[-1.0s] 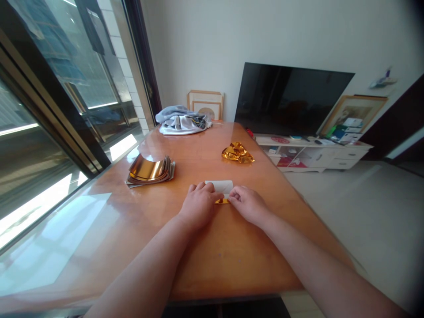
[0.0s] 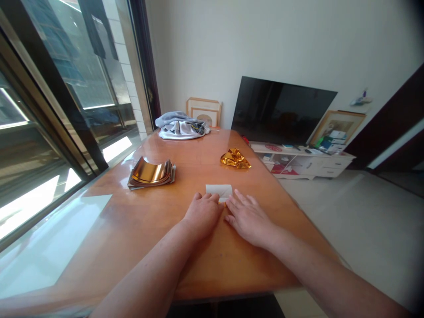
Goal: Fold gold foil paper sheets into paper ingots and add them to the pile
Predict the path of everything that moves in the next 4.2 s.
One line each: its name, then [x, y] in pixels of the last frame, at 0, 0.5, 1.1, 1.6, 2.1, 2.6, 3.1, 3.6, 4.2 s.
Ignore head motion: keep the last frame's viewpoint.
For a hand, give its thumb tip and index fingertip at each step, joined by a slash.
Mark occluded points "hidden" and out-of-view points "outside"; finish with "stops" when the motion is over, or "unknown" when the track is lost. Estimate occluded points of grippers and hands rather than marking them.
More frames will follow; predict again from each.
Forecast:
left hand: [222, 213]/[221, 212] [216, 213]/[217, 215] [205, 201]/[206, 207] [216, 211]/[217, 214] [215, 210]/[217, 211] [218, 214]/[221, 212] [219, 210]/[218, 213] [220, 207]/[218, 210] [215, 196]/[216, 193]

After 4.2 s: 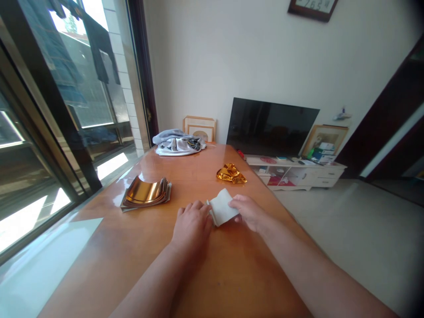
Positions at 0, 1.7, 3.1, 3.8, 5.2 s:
gold foil paper sheet with white backing: [222, 208] [221, 224] [223, 218] [222, 221] [223, 222]
left hand: [211, 216]/[213, 212] [206, 229]/[217, 230] [220, 224]/[216, 233] [219, 221]/[214, 235] [221, 220]/[218, 228]
right hand: [229, 206]/[229, 206] [235, 227]/[230, 230] [235, 222]/[230, 225] [232, 217]/[236, 224] [232, 220]/[232, 220]

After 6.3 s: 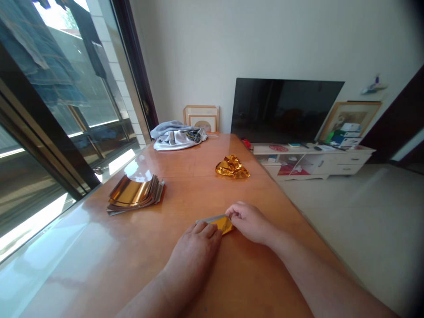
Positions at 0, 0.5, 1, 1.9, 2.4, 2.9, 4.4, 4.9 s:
left hand: [216, 244]/[225, 237] [214, 248]/[226, 235] [223, 258]/[226, 245] [225, 256]/[228, 245] [220, 260]/[225, 257] [220, 260]/[223, 260] [225, 261]/[226, 248] [223, 262]/[225, 255]
right hand: [234, 217]/[228, 219] [234, 213]/[232, 215] [229, 234]/[228, 239] [231, 237]/[228, 236] [233, 227]/[232, 231] [230, 220]/[228, 224] [228, 219]/[229, 224] [238, 212]/[235, 216]

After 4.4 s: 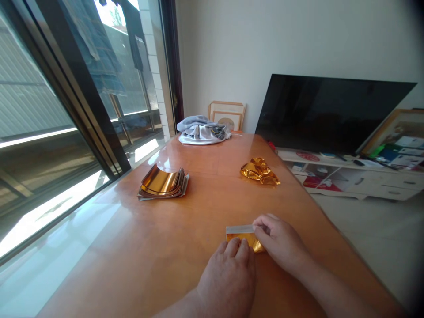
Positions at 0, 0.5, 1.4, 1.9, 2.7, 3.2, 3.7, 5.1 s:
gold foil paper sheet with white backing: [244, 237] [247, 236] [249, 235] [249, 235] [251, 240] [257, 242] stops
left hand: [254, 274]/[253, 258] [252, 275]/[252, 266] [255, 273]/[258, 257] [255, 273]/[257, 252] [259, 274]/[263, 252] [258, 276]/[264, 261] stops
right hand: [258, 227]/[257, 233] [272, 222]/[267, 225] [272, 259]/[260, 238] [272, 261]/[263, 239] [276, 268]/[264, 237] [278, 274]/[268, 239] [285, 281]/[263, 249] [266, 275]/[259, 250]

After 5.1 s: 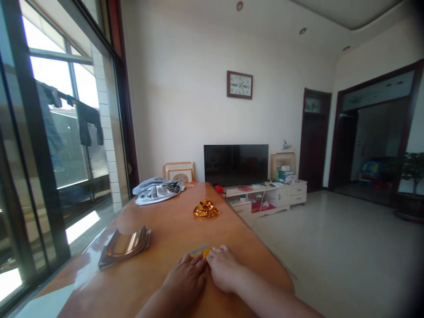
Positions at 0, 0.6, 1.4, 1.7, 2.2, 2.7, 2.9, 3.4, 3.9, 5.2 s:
gold foil paper sheet with white backing: [203, 253] [203, 257] [200, 259] [198, 259] [201, 258] [199, 258] [197, 259] [192, 259] stops
left hand: [205, 276]/[211, 263] [209, 281]/[210, 270] [194, 284]/[198, 274] [190, 280]/[193, 278] [191, 263]/[193, 266] [186, 265]/[192, 267] [186, 265]/[192, 267] [182, 265]/[195, 265] [188, 261]/[192, 261] [188, 259]/[188, 256]
right hand: [211, 272]/[208, 261] [213, 267]/[211, 265] [213, 265]/[211, 265] [213, 265]/[211, 267] [211, 262]/[214, 265] [210, 256]/[213, 262] [205, 254]/[206, 258] [195, 263]/[198, 266] [198, 260]/[198, 262] [200, 259]/[200, 263]

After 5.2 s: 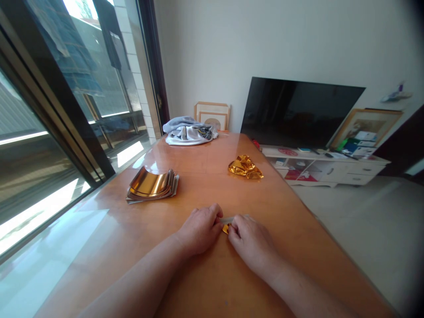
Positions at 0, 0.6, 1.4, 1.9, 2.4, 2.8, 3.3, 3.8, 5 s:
gold foil paper sheet with white backing: [227, 225] [227, 228] [236, 226] [243, 227] [242, 228] [242, 226] [243, 225] [241, 224] [240, 223]
left hand: [220, 224]/[221, 220] [222, 224]/[223, 224] [228, 231]/[232, 235] [234, 234]/[233, 239] [237, 235]/[236, 240] [242, 240]/[236, 241] [241, 237]/[237, 241] [237, 238]/[240, 239] [236, 240]/[241, 238]
right hand: [235, 228]/[236, 234] [235, 230]/[233, 233] [237, 231]/[235, 233] [263, 227]/[261, 230] [257, 241]/[247, 237] [255, 239]/[245, 235] [259, 234]/[250, 235] [255, 228]/[248, 229] [251, 222]/[251, 221]

